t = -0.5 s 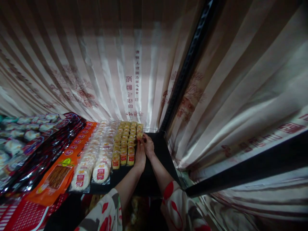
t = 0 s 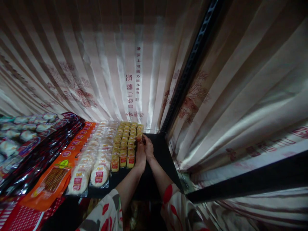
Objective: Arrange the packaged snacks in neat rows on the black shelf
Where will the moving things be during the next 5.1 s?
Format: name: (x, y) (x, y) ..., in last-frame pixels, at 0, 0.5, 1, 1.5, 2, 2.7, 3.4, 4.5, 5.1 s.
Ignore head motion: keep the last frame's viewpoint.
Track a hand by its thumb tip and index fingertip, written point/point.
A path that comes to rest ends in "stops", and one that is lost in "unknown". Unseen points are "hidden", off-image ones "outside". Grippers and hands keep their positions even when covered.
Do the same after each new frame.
small yellow snack packet with red label: hidden hidden hidden hidden (126, 227) (140, 193) (145, 153) (139, 141) (138, 140)
right hand: (142, 142)/(142, 135) (143, 145)/(143, 137) (143, 171)/(140, 162) outside outside/(129, 214) (144, 204)/(143, 192) (147, 160)/(146, 159) (144, 150)/(141, 147) (134, 204)/(126, 201)

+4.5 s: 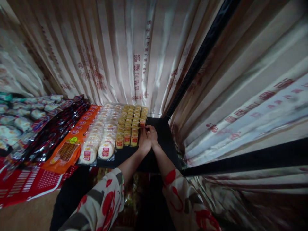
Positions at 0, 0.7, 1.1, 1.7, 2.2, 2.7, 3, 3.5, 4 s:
small yellow snack packet with red label: hidden hidden hidden (122, 192) (133, 173) (147, 144) (145, 133) (143, 128) (142, 128)
left hand: (148, 132)/(145, 128) (131, 183)/(136, 176) (122, 201)/(126, 191) (123, 195)/(124, 184) (136, 171)/(135, 166) unknown
right hand: (147, 132)/(145, 129) (137, 173)/(130, 171) (125, 198)/(123, 191) (128, 192)/(124, 183) (135, 180)/(135, 170) (149, 151)/(148, 145) (147, 138)/(146, 135) (146, 134)/(145, 127) (146, 135)/(146, 127)

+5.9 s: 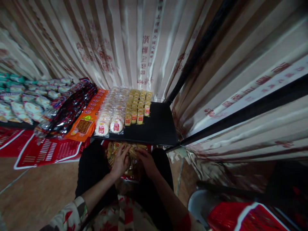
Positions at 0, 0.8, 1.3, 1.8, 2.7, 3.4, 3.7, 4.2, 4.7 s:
small yellow snack packet with red label: (133, 152) (140, 148) (142, 142) (152, 123) (146, 114) stops
small yellow snack packet with red label: hidden hidden hidden hidden hidden hidden (121, 158) (125, 158) (133, 154)
left hand: (126, 157)/(130, 148) (137, 149)/(137, 146) (144, 137)/(146, 136) (150, 126)/(153, 121) (150, 121)/(148, 117) (131, 146)/(134, 143) (116, 160)/(117, 156) (119, 161)/(121, 157) (128, 155)/(127, 150)
right hand: (137, 154)/(136, 150) (146, 146)/(144, 143) (146, 147)/(149, 139) (153, 126)/(153, 123) (149, 117)/(149, 112) (141, 140)/(138, 136) (123, 161)/(121, 158) (125, 163)/(125, 157) (140, 161)/(135, 154)

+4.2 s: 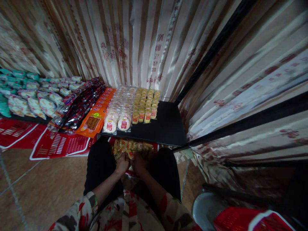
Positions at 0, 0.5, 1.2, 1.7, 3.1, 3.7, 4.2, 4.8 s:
small yellow snack packet with red label: (131, 156) (140, 152) (156, 132) (156, 119) (153, 117) stops
small yellow snack packet with red label: hidden hidden hidden hidden hidden hidden (135, 159) (143, 150)
left hand: (126, 158)/(128, 154) (135, 153)/(134, 148) (153, 136)/(152, 133) (155, 135)/(157, 126) (139, 147)/(144, 147) (131, 164)/(134, 162) (133, 159)/(133, 160) (138, 149)/(137, 147)
right hand: (132, 160)/(132, 155) (147, 159)/(142, 152) (158, 135)/(160, 127) (160, 122)/(161, 114) (149, 136)/(147, 133) (138, 161)/(136, 159) (141, 162)/(138, 160) (152, 159)/(148, 158)

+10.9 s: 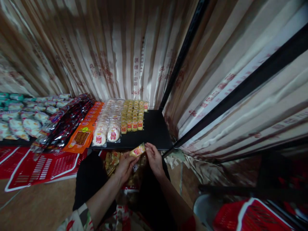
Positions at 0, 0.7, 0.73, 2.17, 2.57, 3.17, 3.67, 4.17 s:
small yellow snack packet with red label: (138, 151) (153, 129) (153, 128) (147, 107) (147, 106) (145, 108) stops
left hand: (135, 157)/(132, 153) (150, 139)/(147, 134) (151, 137)/(148, 132) unknown
right hand: (147, 149)/(147, 144) (155, 128)/(158, 124) (155, 127)/(158, 123) (148, 108)/(147, 105) (148, 108)/(147, 106) (151, 124)/(150, 122) (143, 151)/(137, 148) unknown

